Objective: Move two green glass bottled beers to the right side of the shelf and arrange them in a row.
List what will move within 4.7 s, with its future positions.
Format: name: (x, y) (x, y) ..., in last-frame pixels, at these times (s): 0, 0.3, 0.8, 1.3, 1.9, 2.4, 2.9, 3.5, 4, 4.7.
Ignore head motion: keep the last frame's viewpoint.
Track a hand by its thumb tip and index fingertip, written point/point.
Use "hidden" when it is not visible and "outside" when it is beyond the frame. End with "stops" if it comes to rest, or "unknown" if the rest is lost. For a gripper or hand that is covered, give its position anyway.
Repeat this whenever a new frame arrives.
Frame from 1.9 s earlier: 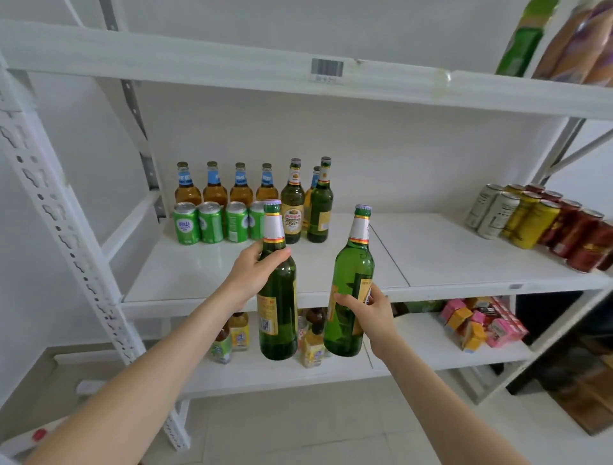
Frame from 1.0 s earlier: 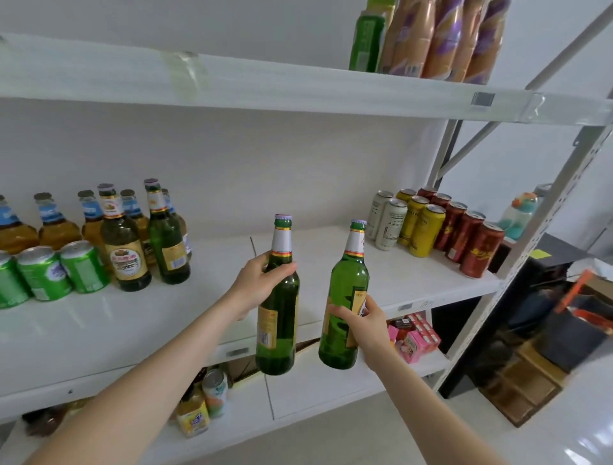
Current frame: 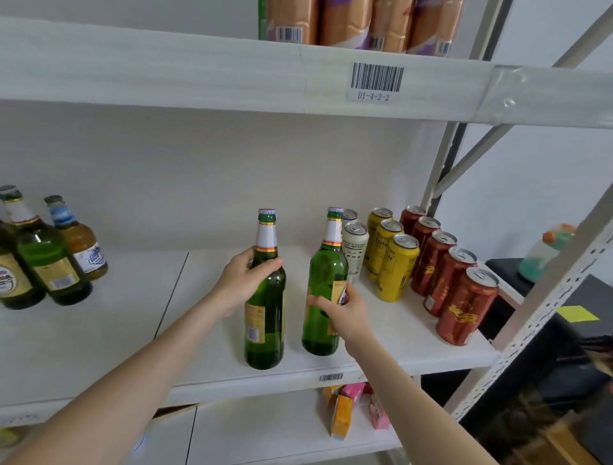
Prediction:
green glass beer bottle: (327, 286) (319, 258) (313, 233) (310, 231) stops
green glass beer bottle: (265, 295) (266, 268) (275, 244) (274, 242) (274, 248) (274, 250) (297, 260) (316, 252) (314, 245) (315, 245)
left hand: (282, 257)/(280, 260) (279, 237)/(275, 240) (286, 220)/(280, 223) (286, 222)/(280, 225) (285, 235)/(280, 233) (276, 235)/(274, 233) (304, 243)/(297, 241) (323, 237)/(311, 244) (319, 231)/(307, 240) (305, 236)/(300, 241)
right hand: (310, 298)/(324, 284) (304, 268)/(318, 257) (299, 245)/(313, 234) (295, 246)/(312, 232) (296, 248)/(313, 235) (270, 282)/(286, 260) (289, 291)/(300, 266) (306, 278)/(320, 258) (304, 271)/(319, 252) (309, 273)/(328, 262)

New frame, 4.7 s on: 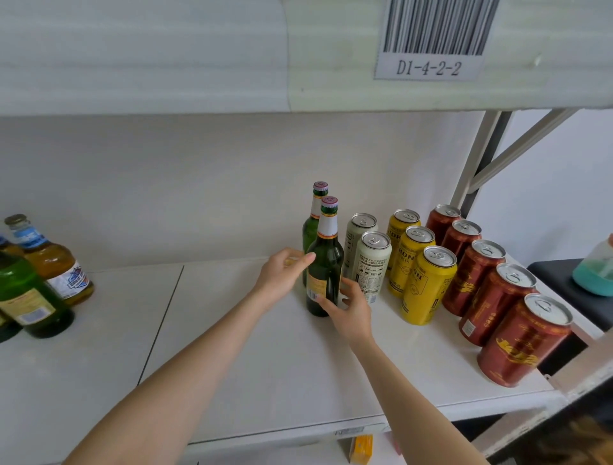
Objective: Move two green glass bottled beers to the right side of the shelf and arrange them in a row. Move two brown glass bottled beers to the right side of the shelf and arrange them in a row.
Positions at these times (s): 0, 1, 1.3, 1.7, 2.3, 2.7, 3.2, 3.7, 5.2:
green glass beer bottle: (27, 292) (27, 292) (27, 292) (27, 292) (27, 292) (27, 292) (27, 292) (23, 279) outside
left hand: (313, 252)/(307, 257) (206, 412)/(200, 367) outside/(131, 447) outside outside outside outside outside outside
right hand: (318, 295)/(341, 278) (298, 415)/(321, 356) outside/(270, 435) outside outside outside outside/(45, 285) outside/(34, 278) outside

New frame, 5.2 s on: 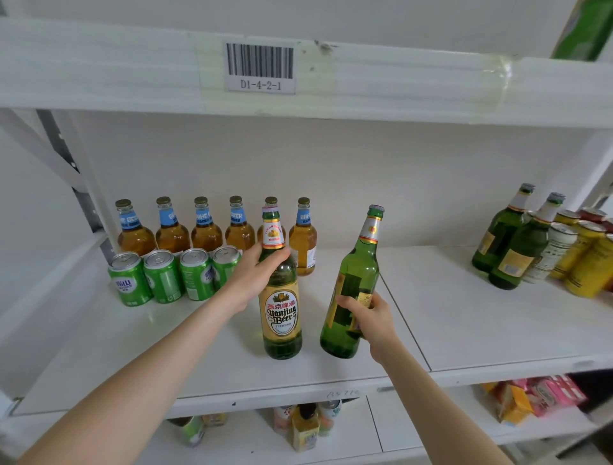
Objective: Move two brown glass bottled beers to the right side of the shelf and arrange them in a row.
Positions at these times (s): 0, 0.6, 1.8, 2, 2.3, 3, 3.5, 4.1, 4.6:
green glass beer bottle: (352, 288) (503, 381) outside (612, 283) (580, 269) (555, 262) (550, 261) stops
green glass beer bottle: (279, 290) (398, 378) (577, 310) (563, 298) (540, 281) (538, 275) (550, 277) (556, 280) (556, 296)
left hand: (290, 245)/(286, 239) (418, 319)/(414, 315) (591, 268)/(576, 266) (577, 260)/(560, 257) (551, 250)/(540, 247) (544, 253)/(536, 249) (563, 261)/(544, 253) (569, 269)/(539, 265) (591, 283)/(551, 284)
right hand: (337, 298)/(346, 290) (473, 390)/(482, 374) outside/(609, 299) (591, 298)/(585, 284) (561, 286)/(558, 270) (534, 285)/(542, 266) (534, 285)/(541, 265) (542, 315)/(530, 290) (549, 327)/(538, 301)

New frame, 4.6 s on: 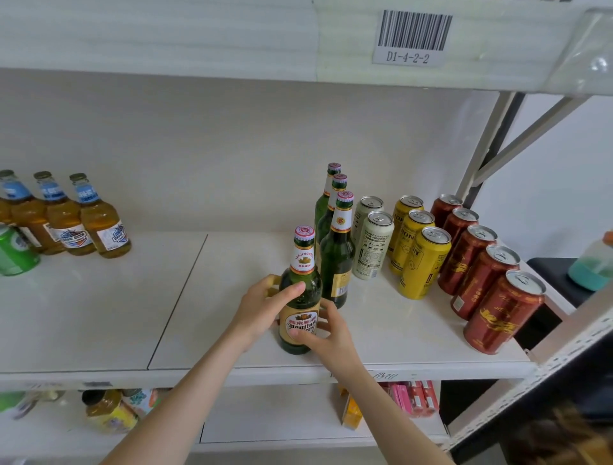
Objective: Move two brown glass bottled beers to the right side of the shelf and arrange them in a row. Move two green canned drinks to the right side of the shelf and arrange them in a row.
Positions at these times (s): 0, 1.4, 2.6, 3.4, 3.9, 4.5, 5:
green glass beer bottle: (300, 295) (340, 285) stops
left hand: (304, 283)/(298, 282) (348, 276)/(331, 282) (276, 354)/(268, 321) (123, 433)/(124, 373) outside/(6, 345) outside outside
right hand: (291, 331)/(308, 300) (332, 318)/(347, 291) (336, 377)/(363, 334) (198, 452)/(228, 389) (85, 422)/(123, 368) (1, 337)/(39, 297) outside

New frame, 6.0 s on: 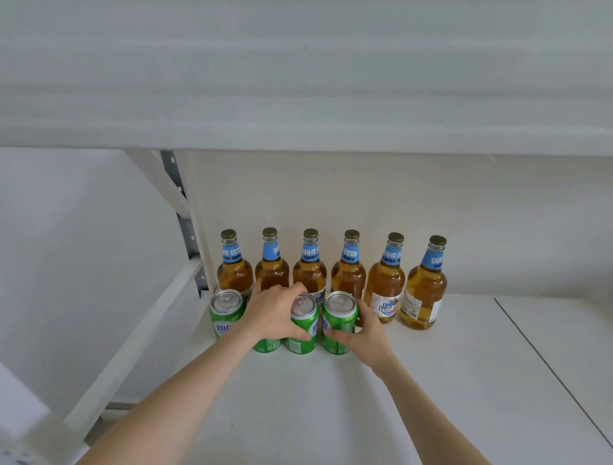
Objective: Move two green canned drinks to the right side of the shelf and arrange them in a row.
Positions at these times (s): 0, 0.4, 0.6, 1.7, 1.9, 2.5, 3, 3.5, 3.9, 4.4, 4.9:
green drink can: (339, 323) (347, 340) (345, 351) outside outside outside outside outside outside outside outside
green drink can: (303, 324) (298, 329) (283, 350) outside outside outside outside outside outside outside outside
left hand: (315, 335)/(307, 298) (307, 345)/(303, 300) (292, 365)/(288, 314) outside/(341, 432) outside/(398, 449) outside/(560, 415) outside outside outside outside outside
right hand: (325, 331)/(340, 300) (330, 347)/(350, 312) (328, 359)/(348, 323) outside/(445, 437) outside outside outside outside outside outside outside

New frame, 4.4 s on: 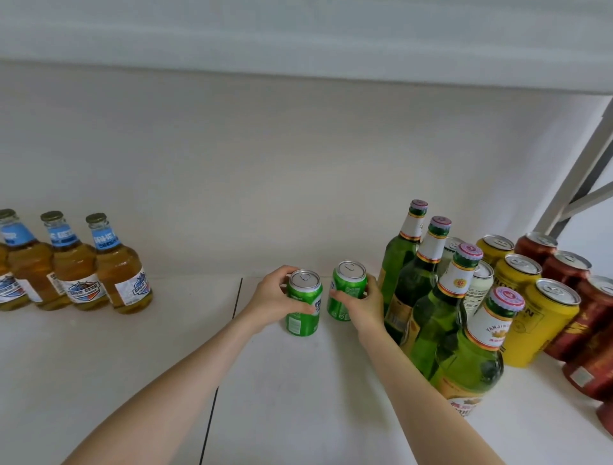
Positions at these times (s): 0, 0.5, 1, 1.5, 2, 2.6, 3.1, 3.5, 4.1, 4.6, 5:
green drink can: (304, 303) (302, 304) (302, 304) (316, 323) (360, 340) (360, 321) (359, 317) (356, 318) stops
left hand: (317, 314)/(306, 277) (314, 315)/(304, 278) (305, 309)/(302, 285) (323, 322)/(315, 302) (367, 342)/(355, 319) (363, 321)/(356, 310) (362, 316)/(351, 307) (336, 313)/(327, 302) (258, 368)/(252, 345) (207, 421)/(208, 368) outside/(125, 436)
right hand: (330, 290)/(353, 271) (331, 293)/(356, 274) (309, 337)/(333, 308) (309, 349)/(322, 322) (347, 363)/(365, 334) (344, 337)/(363, 315) (343, 333)/(362, 308) (345, 344)/(370, 323) (322, 420)/(355, 368) (314, 454)/(345, 395) outside/(261, 445)

